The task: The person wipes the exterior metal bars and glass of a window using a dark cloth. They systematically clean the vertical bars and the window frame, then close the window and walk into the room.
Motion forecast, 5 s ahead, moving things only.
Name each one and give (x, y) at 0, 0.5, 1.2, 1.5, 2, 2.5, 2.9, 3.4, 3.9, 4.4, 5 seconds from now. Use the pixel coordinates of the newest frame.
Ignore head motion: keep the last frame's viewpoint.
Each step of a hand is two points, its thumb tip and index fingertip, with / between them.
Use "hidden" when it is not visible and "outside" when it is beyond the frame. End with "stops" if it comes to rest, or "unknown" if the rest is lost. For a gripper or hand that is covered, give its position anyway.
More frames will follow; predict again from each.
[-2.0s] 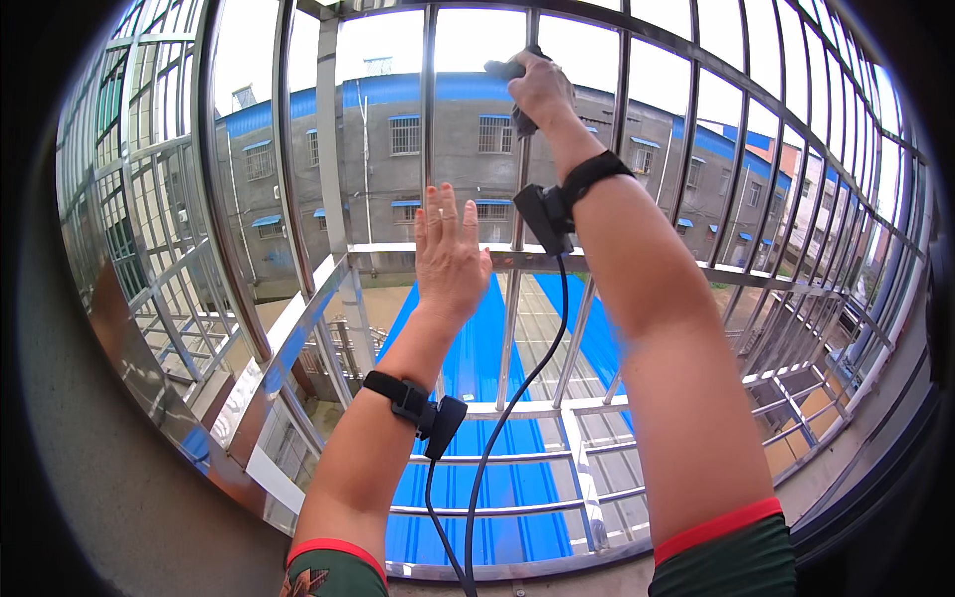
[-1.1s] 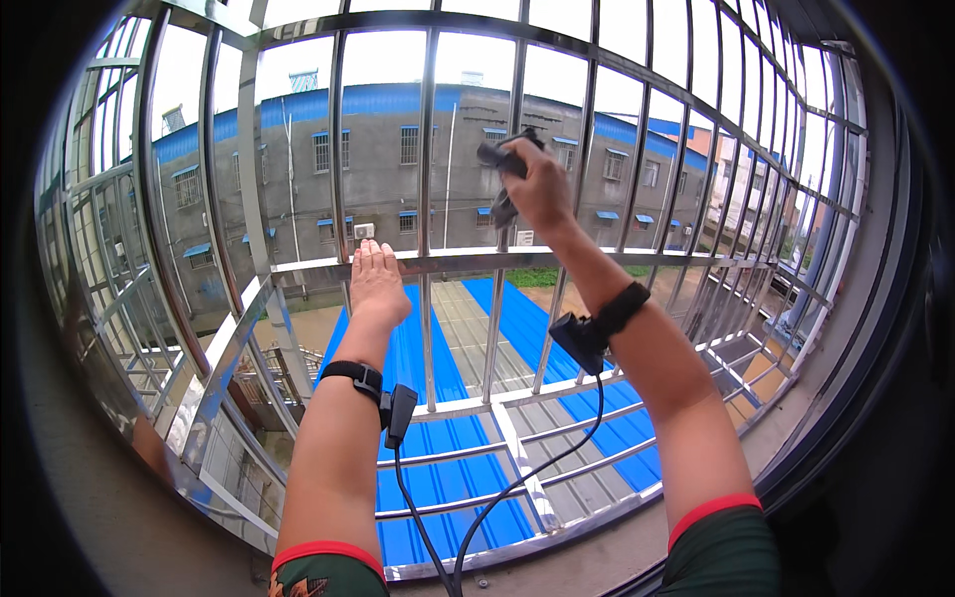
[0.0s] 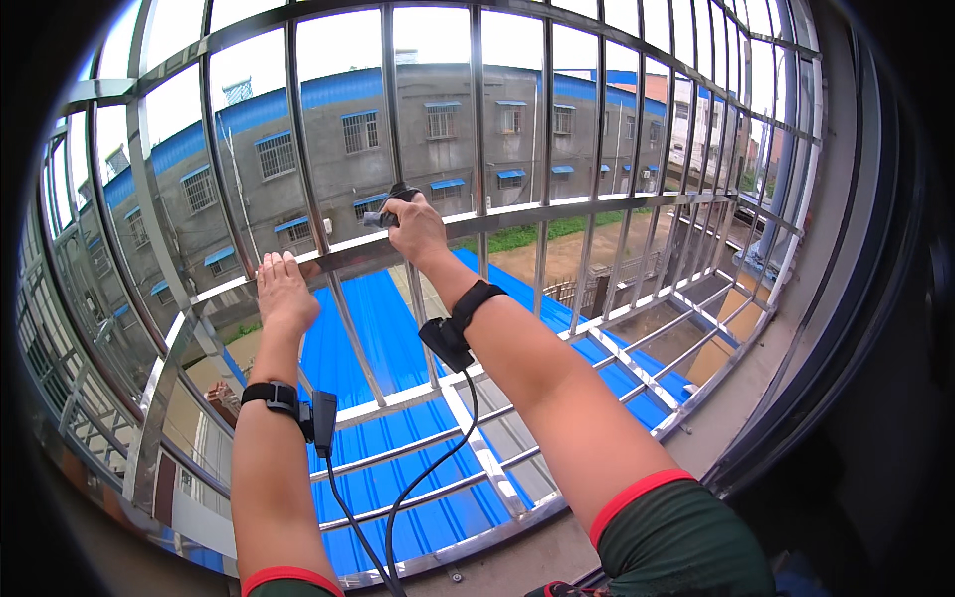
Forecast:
dark gray cleaning cloth: (388, 209) (497, 94) (500, 180) (497, 204) (474, 221) (424, 228) (367, 240) (280, 262) (236, 281) (217, 292) (219, 360)
right hand: (395, 225)/(388, 211) (490, 99)/(493, 79) (501, 191)/(513, 161) (507, 203)/(501, 196) (475, 215)/(471, 197) (431, 233)/(421, 215) (373, 244)/(371, 235) (291, 274)/(280, 255) (246, 294)/(239, 282) (191, 322)/(190, 312) (178, 342)/(177, 326)

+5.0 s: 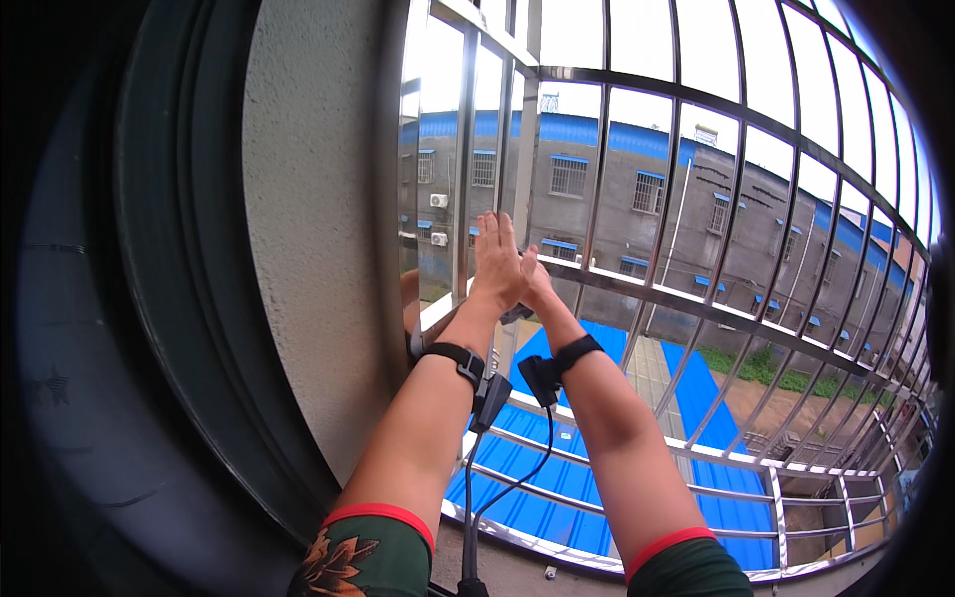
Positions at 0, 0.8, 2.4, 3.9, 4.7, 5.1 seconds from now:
dark gray cleaning cloth: (516, 306) (463, 300) (668, 384) (828, 343) (797, 332) (812, 358)
left hand: (530, 249)/(502, 213) (458, 187)/(456, 153) (656, 385)/(659, 375) (699, 328)/(709, 286) stops
right hand: (493, 271)/(496, 261) (462, 311)/(453, 282) (670, 411)/(674, 372) (834, 344)/(832, 341) (806, 333)/(802, 327) (817, 368)/(826, 359)

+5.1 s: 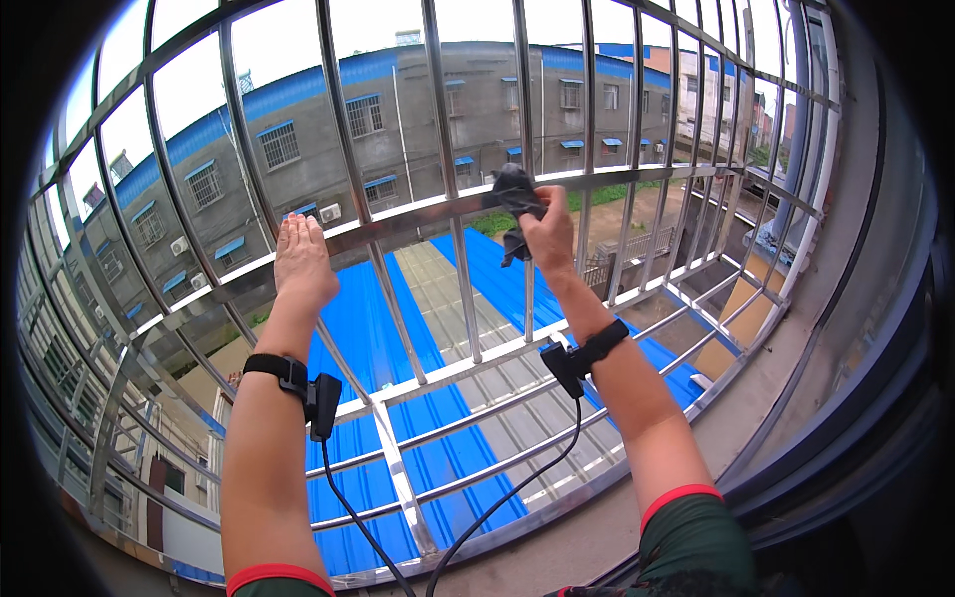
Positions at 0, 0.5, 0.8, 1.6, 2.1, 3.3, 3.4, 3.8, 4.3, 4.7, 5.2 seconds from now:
dark gray cleaning cloth: (515, 201) (516, 184) (483, 185) (281, 249) (167, 311) (141, 360) (126, 389) (95, 500) outside outside outside
left hand: (322, 262)/(309, 216) (327, 263)/(310, 214) (314, 303)/(302, 247) (242, 475)/(207, 444) (152, 522)/(141, 504) (137, 545)/(138, 533) (135, 547)/(136, 536) (108, 548)/(103, 531) unknown
right hand: (530, 209)/(541, 191) (513, 195)/(526, 177) (485, 197)/(499, 180) (282, 264)/(282, 246) (175, 327)/(167, 310) (146, 372)/(137, 346) (135, 405)/(122, 380) (116, 513)/(97, 491) outside/(142, 584) outside outside

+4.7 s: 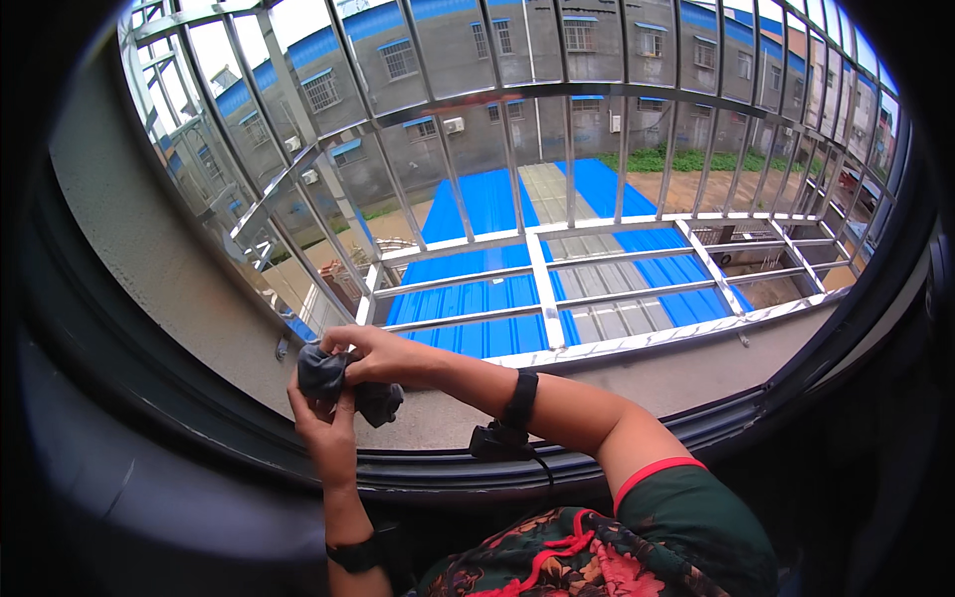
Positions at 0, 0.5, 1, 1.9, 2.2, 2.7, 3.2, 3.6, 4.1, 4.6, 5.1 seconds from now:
dark gray cleaning cloth: (334, 378) (324, 393) (380, 339) (379, 270) (381, 280) (372, 297) (391, 313) (380, 313) (361, 347) (366, 361) (377, 344)
left hand: (349, 386)/(310, 359) (340, 397)/(310, 397) (402, 390)/(388, 359) (395, 392)/(385, 369) (391, 394)/(381, 371) (395, 395)/(385, 375) (390, 398)/(380, 378) (393, 409)/(383, 388) (392, 416)/(382, 396) (386, 426)/(372, 406) (364, 354)/(337, 342)
right hand: (345, 384)/(326, 364) (349, 393)/(345, 370) (375, 329)/(376, 324) (382, 268)/(375, 266) (379, 279)/(373, 278) (371, 296)/(370, 285) (376, 298)/(377, 295) (370, 318)/(368, 311) (360, 338)/(357, 329) (359, 357)/(361, 356) (359, 327)/(364, 337)

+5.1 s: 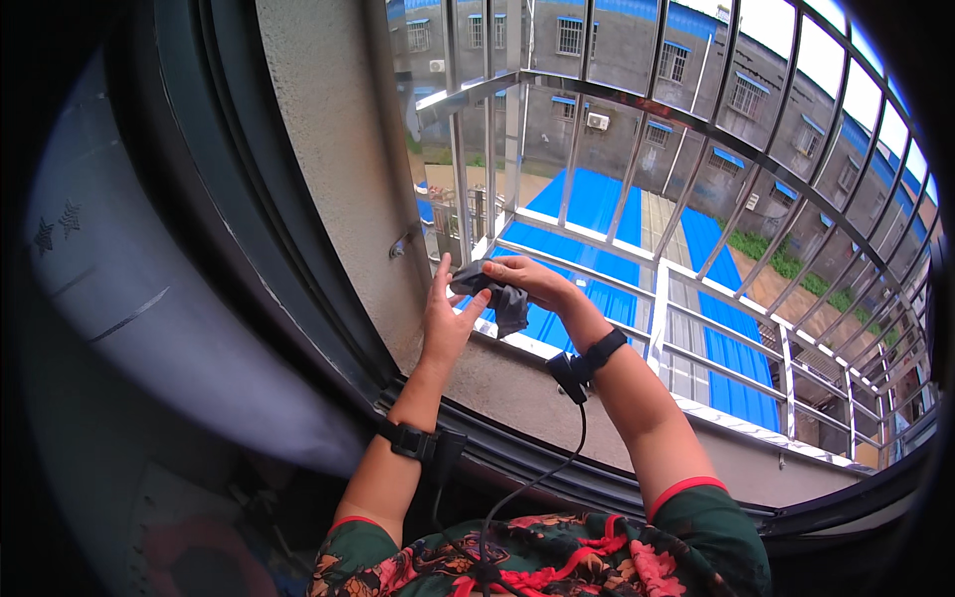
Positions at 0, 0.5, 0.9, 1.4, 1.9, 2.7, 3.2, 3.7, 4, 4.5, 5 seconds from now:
dark gray cleaning cloth: (494, 291) (494, 297) (503, 281) (462, 271) (448, 241) (505, 155) (612, 246) (675, 279) (733, 278) (805, 282) (834, 240)
left hand: (477, 293)/(453, 267) (484, 287)/(470, 278) (511, 283)/(493, 276) (474, 273)/(453, 270) (464, 243)/(444, 238) (512, 172)/(495, 154) (604, 261)/(613, 233) (664, 336)/(691, 308) (638, 330)/(642, 315) (658, 367)/(662, 342) (659, 376)/(665, 343)
right hand: (487, 266)/(481, 276) (511, 293)/(507, 283) (515, 259)/(513, 261) (467, 257)/(476, 234) (457, 233)/(453, 217) (515, 143)/(523, 131) (643, 224)/(614, 221) (693, 266)/(686, 262) (750, 266)/(746, 265) (807, 267)/(813, 276) (829, 228)/(830, 220)

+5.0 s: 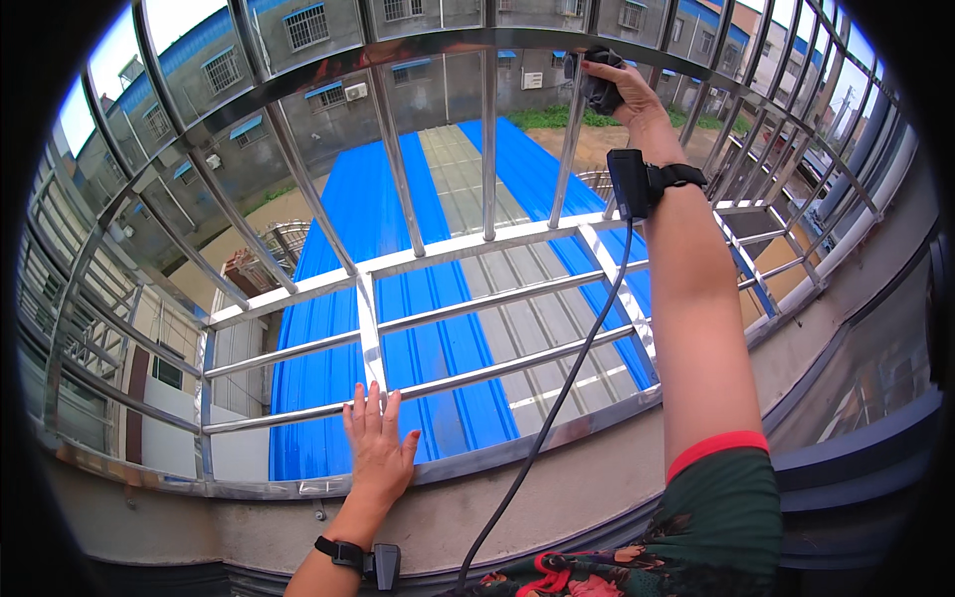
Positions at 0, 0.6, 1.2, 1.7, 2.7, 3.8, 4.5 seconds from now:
dark gray cleaning cloth: (601, 81) (564, 155) (562, 205) (650, 81) (627, 116) (706, 115) (663, 182)
left hand: (416, 434)/(396, 395) (413, 433)/(393, 392) (408, 432)/(387, 392) (402, 436)/(383, 395) (402, 440)/(386, 402) (493, 442)/(474, 401) (495, 449)/(477, 403)
right hand: (584, 68)/(581, 57) (556, 145)/(562, 138) (557, 211)/(567, 205) (637, 67)/(654, 71) (624, 113)/(637, 117) (693, 102)/(718, 114) (655, 187)/(669, 187)

